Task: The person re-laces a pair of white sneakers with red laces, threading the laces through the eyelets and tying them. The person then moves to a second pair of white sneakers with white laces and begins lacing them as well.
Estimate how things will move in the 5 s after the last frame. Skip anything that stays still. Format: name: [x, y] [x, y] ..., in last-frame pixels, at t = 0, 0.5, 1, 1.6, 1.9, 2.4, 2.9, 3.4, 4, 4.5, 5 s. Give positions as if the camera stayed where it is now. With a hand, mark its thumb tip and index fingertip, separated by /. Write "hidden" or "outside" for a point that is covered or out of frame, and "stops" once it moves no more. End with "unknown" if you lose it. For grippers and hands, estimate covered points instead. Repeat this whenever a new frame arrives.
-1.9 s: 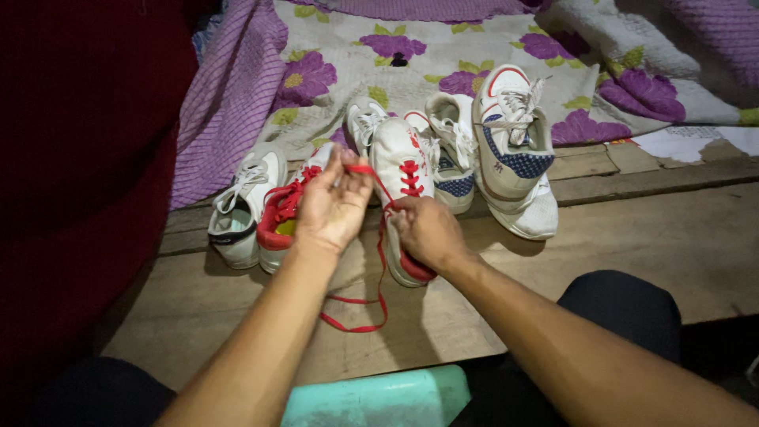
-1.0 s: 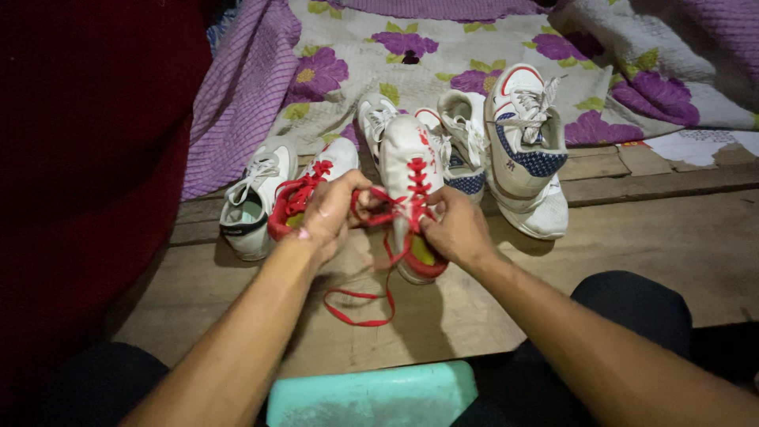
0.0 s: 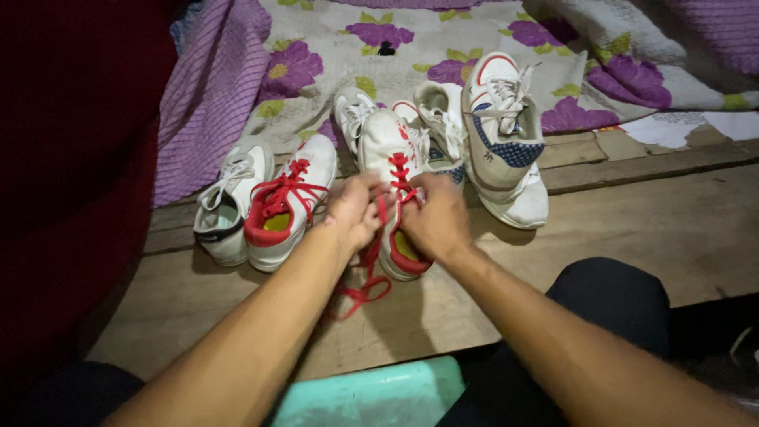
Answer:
red shoelace: [396, 196] [391, 201] [396, 201] [385, 204] [393, 203] [406, 192] [407, 194] [406, 188] [398, 196] [411, 195] [445, 181]
left hand: [376, 180]/[383, 175] [353, 179]/[359, 183] [367, 175]/[374, 192] [362, 148]/[375, 157] [378, 171]/[384, 177] [406, 203]/[402, 206] [411, 206]/[408, 208] [417, 192]/[410, 186] [511, 158]/[511, 189] [390, 207]/[394, 210] [467, 174]/[478, 184]
right hand: [408, 203]/[411, 189] [424, 185]/[416, 183] [445, 155]/[433, 143] [377, 243]/[366, 242] [427, 201]/[425, 191] [432, 203]/[430, 212] [429, 208]/[425, 213] [442, 186]/[433, 188] [459, 201]/[456, 201] [492, 125]/[490, 122] [484, 100]/[476, 89]

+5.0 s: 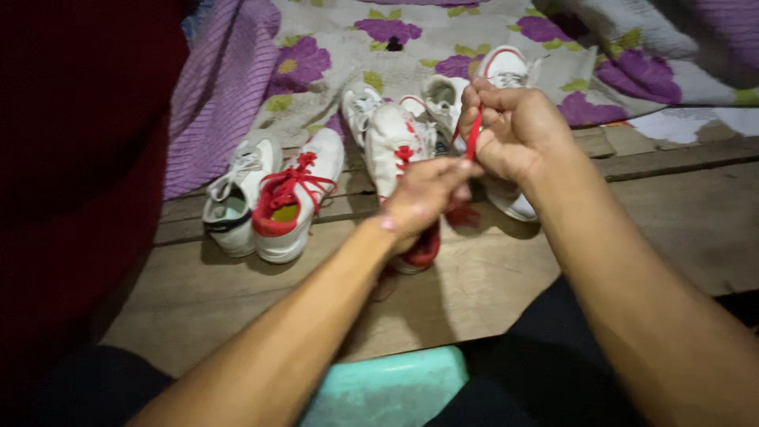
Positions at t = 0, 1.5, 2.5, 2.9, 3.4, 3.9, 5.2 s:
red shoelace: [445, 172] [406, 192] [414, 184] [410, 174] [408, 174] [404, 175] [399, 190]
left hand: [467, 166]/[477, 176] [381, 187]/[375, 195] [382, 187]/[376, 204] [403, 150]/[406, 148] [404, 147]/[403, 134] [398, 168]/[394, 179] [343, 172]/[341, 166]
right hand: [484, 91]/[476, 80] [424, 183]/[426, 190] [462, 115]/[454, 124] [421, 158]/[420, 159] [417, 150]/[414, 141] [416, 164]/[418, 159] [467, 182]/[465, 178]

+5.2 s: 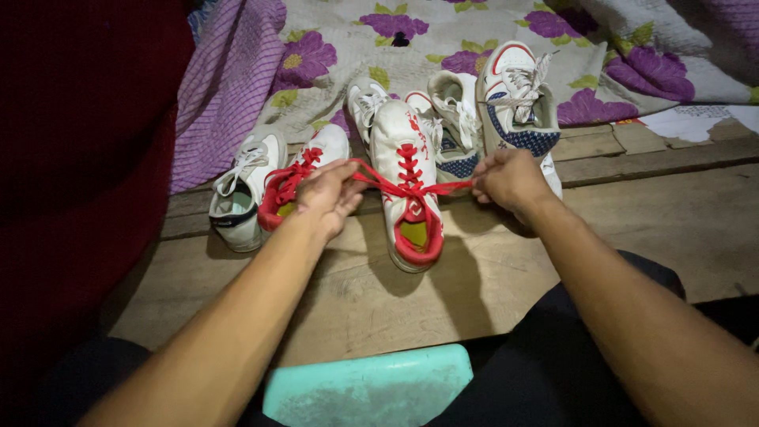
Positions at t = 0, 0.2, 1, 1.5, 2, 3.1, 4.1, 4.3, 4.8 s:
white sneaker with red collar: [406, 184] [406, 184] [406, 184] [406, 184] [406, 184] [406, 184] [273, 116] [256, 137] [257, 167]
red shoelace: [409, 189] [417, 190] [414, 176] [415, 182] [413, 179] [404, 188] [268, 91] [251, 102] [256, 129]
left hand: [353, 170]/[352, 164] [377, 181]/[364, 173] [411, 163]/[402, 144] [413, 179]/[416, 170] [409, 182]/[404, 174] [353, 198]/[348, 198] [250, 155]/[250, 146] [227, 135]/[237, 132] [208, 151]/[208, 164]
right hand: [478, 181]/[477, 177] [468, 176]/[468, 175] [424, 179]/[416, 170] [425, 173]/[421, 168] [425, 174]/[423, 176] [440, 192]/[448, 191] [338, 166]/[336, 168] [347, 196]/[348, 192] [412, 177]/[408, 174]

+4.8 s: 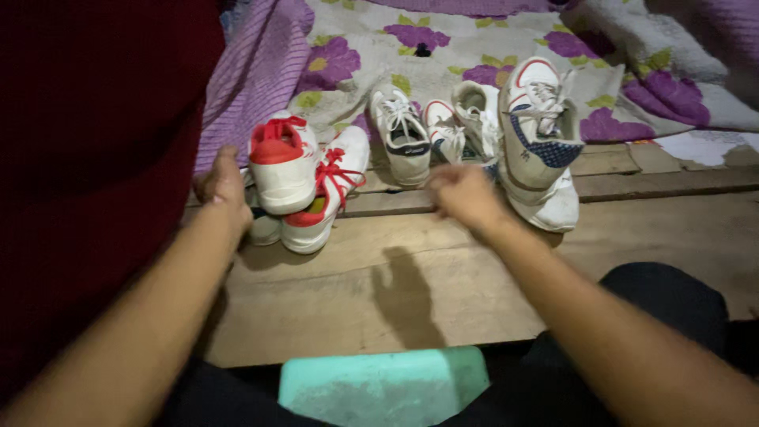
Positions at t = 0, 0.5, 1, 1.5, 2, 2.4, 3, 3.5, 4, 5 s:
white sneaker with blue dotted heel: [540, 123] [527, 127] [459, 157] [423, 179] [406, 184] [413, 177] [400, 185] [400, 185] [400, 185] [402, 191]
white shoelace: [548, 102] [538, 105] [471, 141] [433, 163] [409, 174] [408, 175] [396, 189] [396, 179] [392, 182] [406, 199]
left hand: [233, 151]/[231, 164] [267, 209]/[268, 217] [421, 146]/[402, 138] [398, 163]/[382, 158] [400, 188]/[396, 179] [378, 182]/[382, 177] [386, 204]/[385, 196] [330, 184]/[335, 178] [376, 195]/[375, 203] [402, 223]/[397, 207]
right hand: [432, 186]/[427, 182] [525, 167]/[539, 148] [443, 208]/[458, 185] [423, 240]/[425, 227] [403, 250]/[405, 233] [401, 261]/[410, 247] [397, 184]/[414, 182] [461, 116]/[449, 129] [474, 80]/[458, 101] [432, 202]/[428, 200]

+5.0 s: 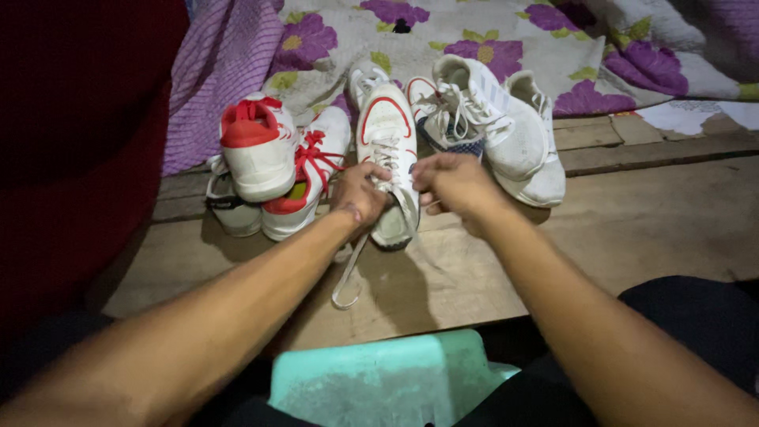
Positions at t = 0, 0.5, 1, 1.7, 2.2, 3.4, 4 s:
left hand: [388, 199]/[383, 183] [365, 195]/[373, 177] [364, 199]/[380, 175] [385, 189]/[386, 168] [357, 190]/[364, 173] [383, 181]/[379, 185] [356, 159]/[359, 165]
right hand: [419, 176]/[414, 173] [408, 209]/[407, 170] [407, 211]/[415, 176] [397, 208]/[406, 170] [406, 201]/[387, 174] [394, 198]/[390, 182] [390, 196]/[395, 177]

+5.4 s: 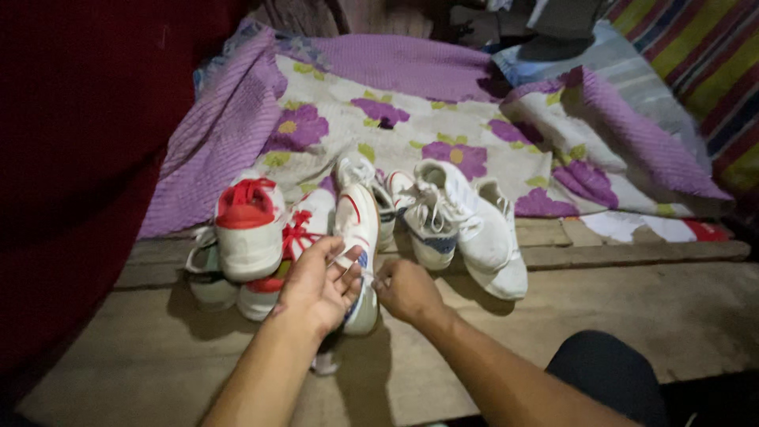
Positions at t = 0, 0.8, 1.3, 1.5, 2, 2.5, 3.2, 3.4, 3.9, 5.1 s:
white sneaker with blue dotted heel: [357, 255] [353, 268] [350, 246] [361, 234] [375, 234] [390, 241] [398, 235] [399, 235] [452, 245] [397, 241]
white shoelace: [355, 261] [327, 280] [351, 236] [361, 221] [380, 217] [392, 229] [386, 221] [378, 223] [439, 230] [386, 217]
left hand: [337, 239]/[342, 242] [318, 281]/[327, 285] [339, 267]/[321, 261] [359, 241]/[335, 220] [367, 228]/[357, 207] [374, 231]/[369, 213] [374, 222]/[361, 197] [335, 208]/[327, 190] [290, 150]/[302, 149] [362, 191]/[347, 176]
right hand: [374, 282]/[382, 279] [336, 282]/[351, 237] [376, 241]/[377, 219] [384, 231]/[384, 209] [408, 231]/[407, 207] [422, 240]/[418, 216] [423, 232]/[417, 215] [429, 234]/[421, 218] [479, 241]/[476, 224] [425, 238]/[431, 224]

